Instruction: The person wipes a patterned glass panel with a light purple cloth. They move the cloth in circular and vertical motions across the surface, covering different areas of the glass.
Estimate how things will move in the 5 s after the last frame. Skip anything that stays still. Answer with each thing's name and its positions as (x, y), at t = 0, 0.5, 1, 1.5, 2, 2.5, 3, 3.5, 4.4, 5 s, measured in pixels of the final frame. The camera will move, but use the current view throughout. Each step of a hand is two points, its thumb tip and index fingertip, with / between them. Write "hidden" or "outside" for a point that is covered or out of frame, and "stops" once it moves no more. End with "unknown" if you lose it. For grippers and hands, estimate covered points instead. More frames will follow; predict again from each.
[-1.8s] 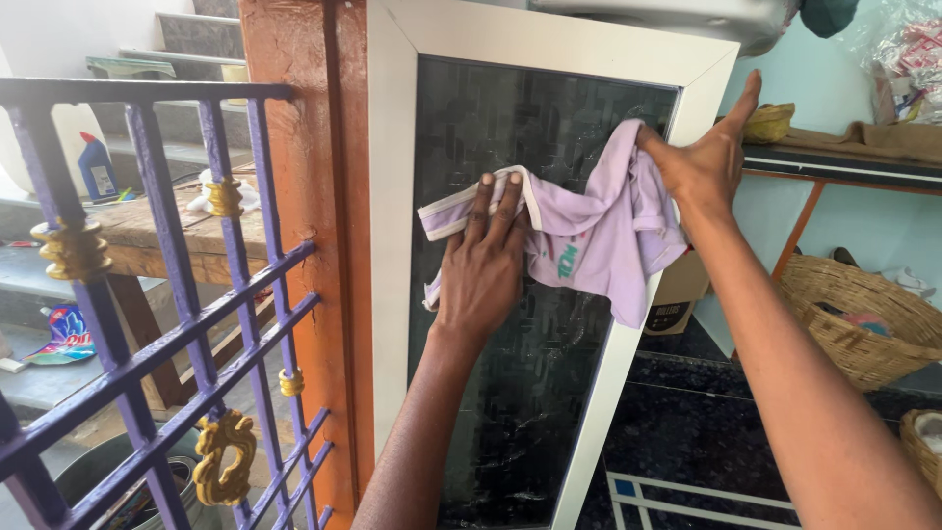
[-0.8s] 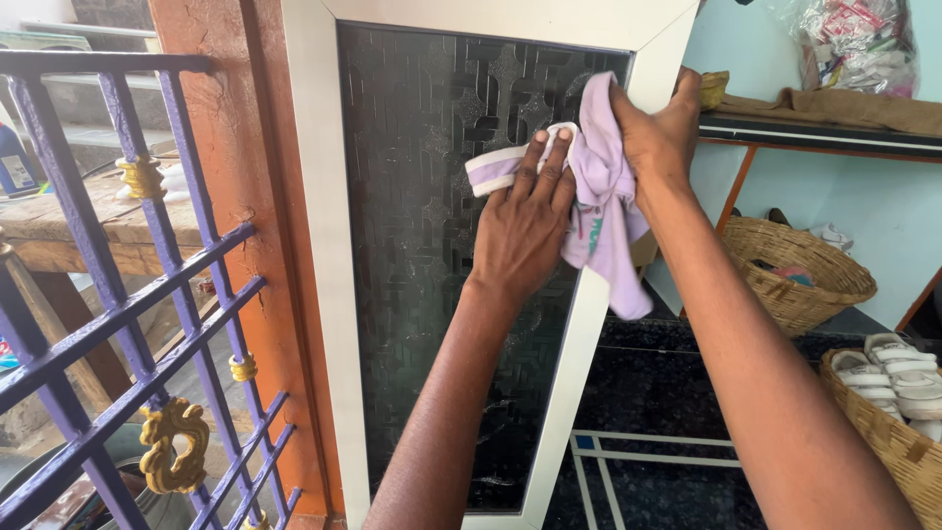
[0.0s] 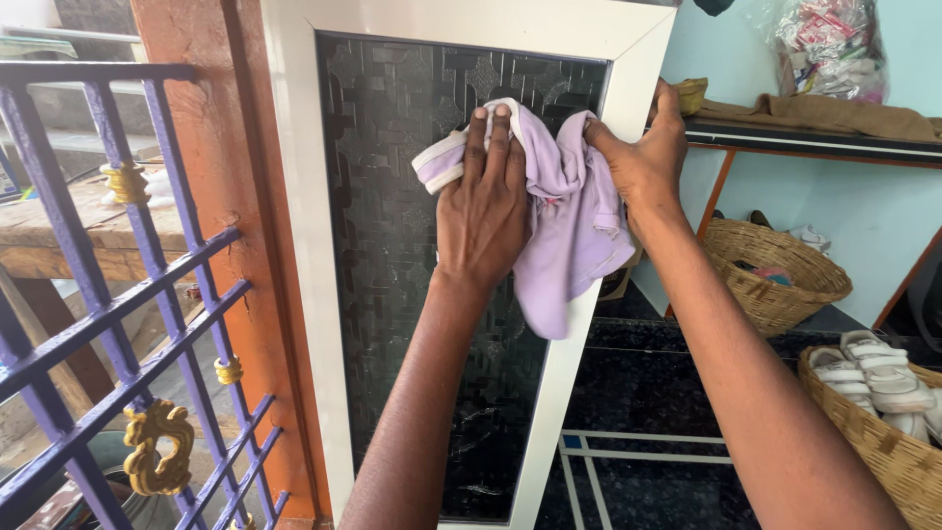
light purple cloth: (551, 199) (547, 200) (489, 215) (382, 230) (387, 235) (406, 226) (407, 230) (403, 231) (410, 219) (387, 252)
left hand: (528, 185)/(509, 132) (530, 182)/(499, 126) (443, 238)/(433, 195) (358, 231)/(354, 190) (372, 237)/(361, 191) (366, 232)/(364, 191) (368, 232)/(365, 192) (371, 233)/(363, 194) (372, 235)/(368, 192) (382, 245)/(360, 192)
right hand: (586, 126)/(639, 81) (589, 122)/(648, 75) (561, 126)/(628, 91) (385, 146)/(395, 146) (398, 152)/(405, 160) (426, 140)/(431, 141) (431, 140)/(439, 143) (427, 145)/(439, 148) (429, 129)/(440, 133) (393, 174)/(403, 172)

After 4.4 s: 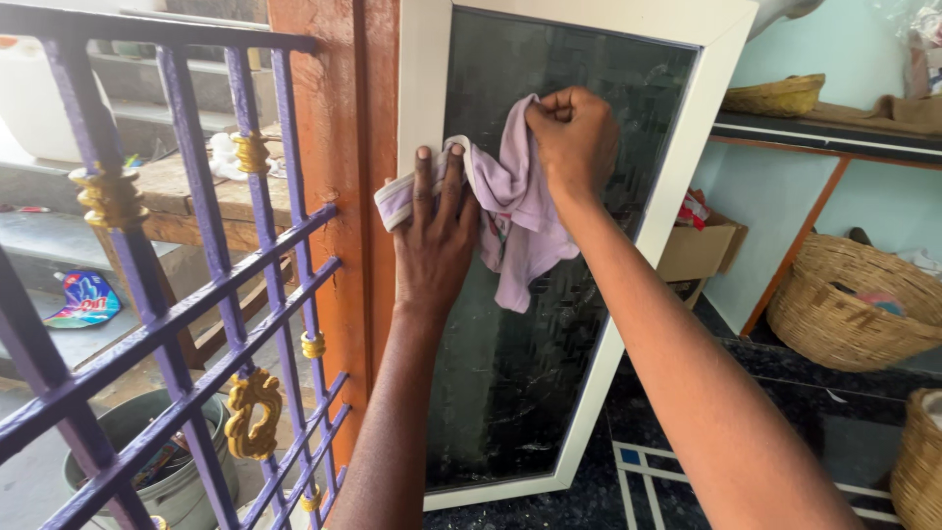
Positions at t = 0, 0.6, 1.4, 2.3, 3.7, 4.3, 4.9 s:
light purple cloth: (506, 199) (483, 229) (489, 219) (494, 218) (530, 228) (559, 223) (555, 228)
left hand: (469, 213)/(470, 169) (479, 223)/(465, 169) (462, 213)/(462, 188) (469, 217)/(467, 180) (522, 248)/(522, 203) (558, 252)/(557, 197) (563, 260)/(559, 198)
right hand: (534, 109)/(543, 114) (495, 153)/(505, 151) (487, 139)/(500, 142) (500, 131)/(509, 136) (547, 155)/(549, 152) (577, 152)/(586, 153) (569, 156)/(581, 159)

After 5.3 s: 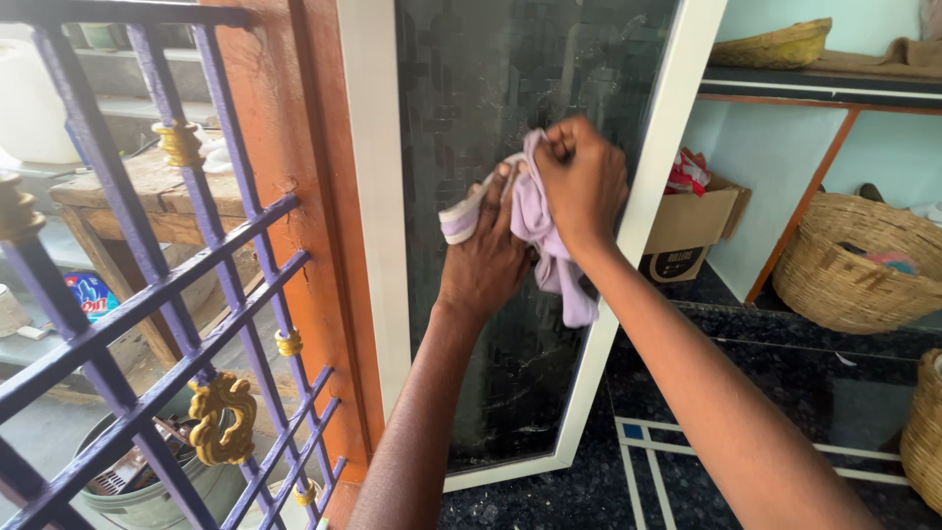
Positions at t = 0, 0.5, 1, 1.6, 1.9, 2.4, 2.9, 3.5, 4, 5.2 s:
light purple cloth: (533, 218) (535, 241) (487, 225) (512, 189) (512, 189) (467, 96) (554, 98) (586, 172) (576, 240) (566, 329)
left hand: (537, 256)/(534, 185) (528, 269)/(529, 221) (497, 208)/(474, 148) (478, 188)/(453, 178) (457, 227)/(465, 205) (467, 200)/(431, 149) (543, 203)/(518, 141) (571, 253)/(561, 193) (554, 309)/(555, 256) (528, 377)/(557, 344)
right hand: (538, 142)/(551, 145) (535, 162)/(547, 160) (532, 182)/(529, 172) (566, 156)/(573, 152) (499, 209)/(512, 155) (419, 128)/(414, 58) (532, 105)/(549, 36) (581, 180)/(598, 125) (563, 246)/(595, 204) (565, 353)/(584, 321)

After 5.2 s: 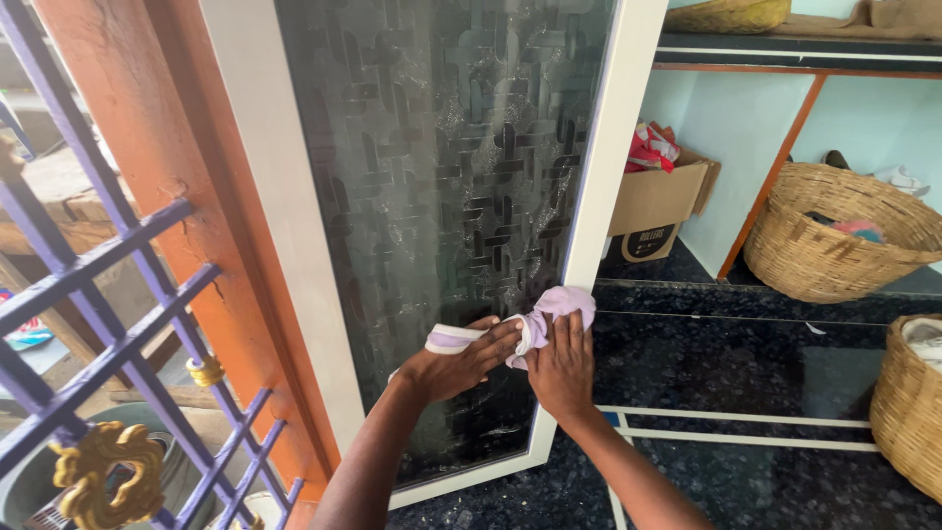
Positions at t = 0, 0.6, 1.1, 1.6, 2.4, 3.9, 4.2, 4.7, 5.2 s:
light purple cloth: (530, 324) (501, 189) (494, 192) (481, 169) (496, 167) (375, 242) (360, 205) (331, 49) (463, 116)
left hand: (490, 381)/(519, 343) (480, 238)/(469, 209) (480, 264)/(442, 189) (479, 280)/(493, 222) (518, 296)/(547, 246) (407, 356)/(434, 318) (409, 313)/(425, 275) (427, 213)/(404, 154) (485, 239)/(487, 196)
right hand: (531, 350)/(550, 313) (506, 195)/(555, 138) (490, 140)/(544, 100) (503, 138)/(516, 86) (461, 165)/(494, 93) (357, 291)/(330, 236) (336, 254)/(298, 192) (279, 79)/outside (461, 83)/(489, 1)

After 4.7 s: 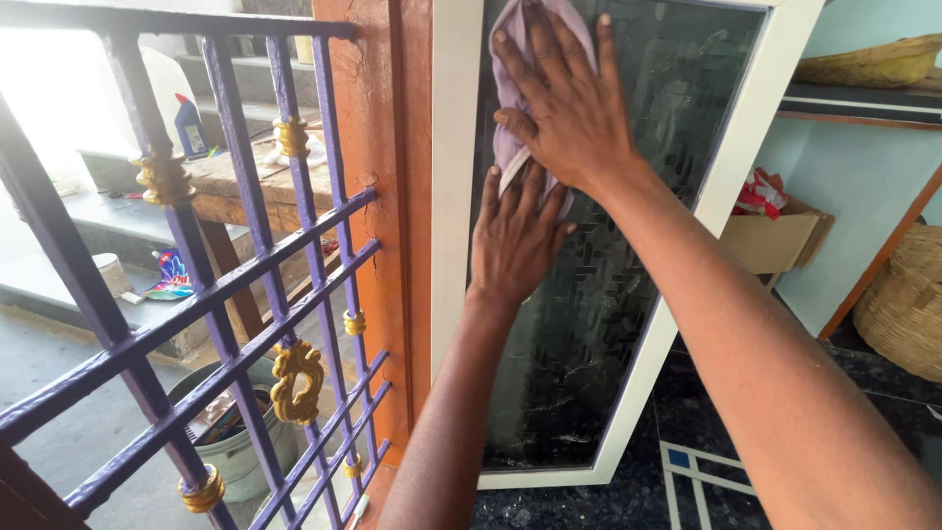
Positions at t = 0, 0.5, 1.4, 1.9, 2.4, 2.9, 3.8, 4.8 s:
light purple cloth: (530, 96) (610, 151) (627, 253) (612, 296) (592, 322) (595, 216) (535, 194) (497, 375)
left hand: (570, 224)/(560, 175) (609, 252)/(616, 217) (601, 323)/(629, 299) (581, 359)/(604, 338) (559, 367)/(582, 364) (539, 276)/(564, 253) (523, 315)/(514, 287) (468, 457)/(483, 430)
right hand: (495, 114)/(500, 36) (617, 127)/(649, 68) (646, 234)/(672, 193) (632, 286)/(659, 250) (616, 340)/(643, 305) (594, 234)/(641, 195) (503, 200)/(540, 155) (476, 393)/(482, 361)

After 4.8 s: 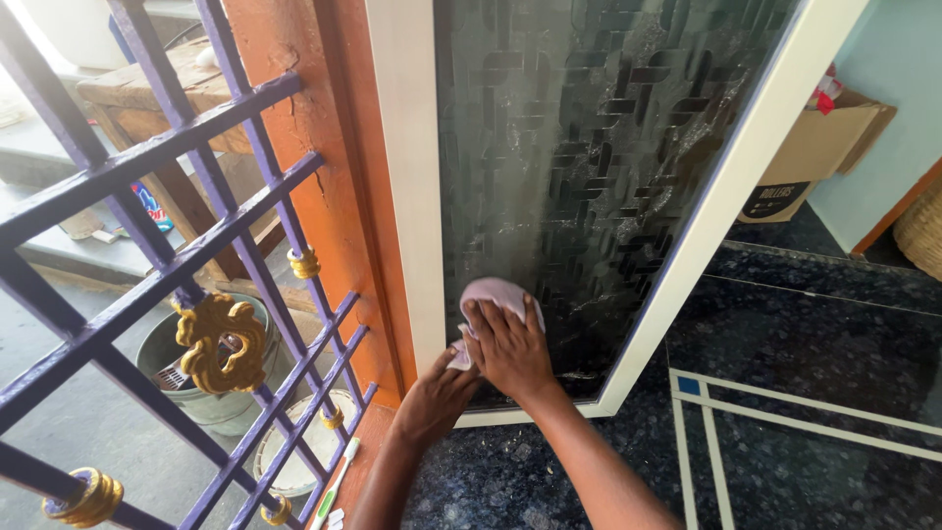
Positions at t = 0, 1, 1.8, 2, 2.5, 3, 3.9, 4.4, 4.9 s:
light purple cloth: (492, 312) (491, 345) (488, 342) (492, 345) (495, 339) (495, 340) (483, 337) (475, 311) (478, 274)
left hand: (463, 399)/(479, 371) (471, 387)/(469, 368) (470, 377)/(467, 358) (470, 377)/(469, 355) (467, 375)/(468, 356) (469, 373)/(470, 353) (468, 374)/(470, 350) (468, 357)/(470, 334) (473, 331)/(472, 298)
right hand: (467, 336)/(472, 299) (505, 317)/(512, 314) (510, 301)/(507, 328) (509, 303)/(511, 331) (525, 299)/(510, 329) (523, 300)/(507, 330) (508, 301)/(492, 335) (499, 269)/(484, 303) (501, 231)/(488, 273)

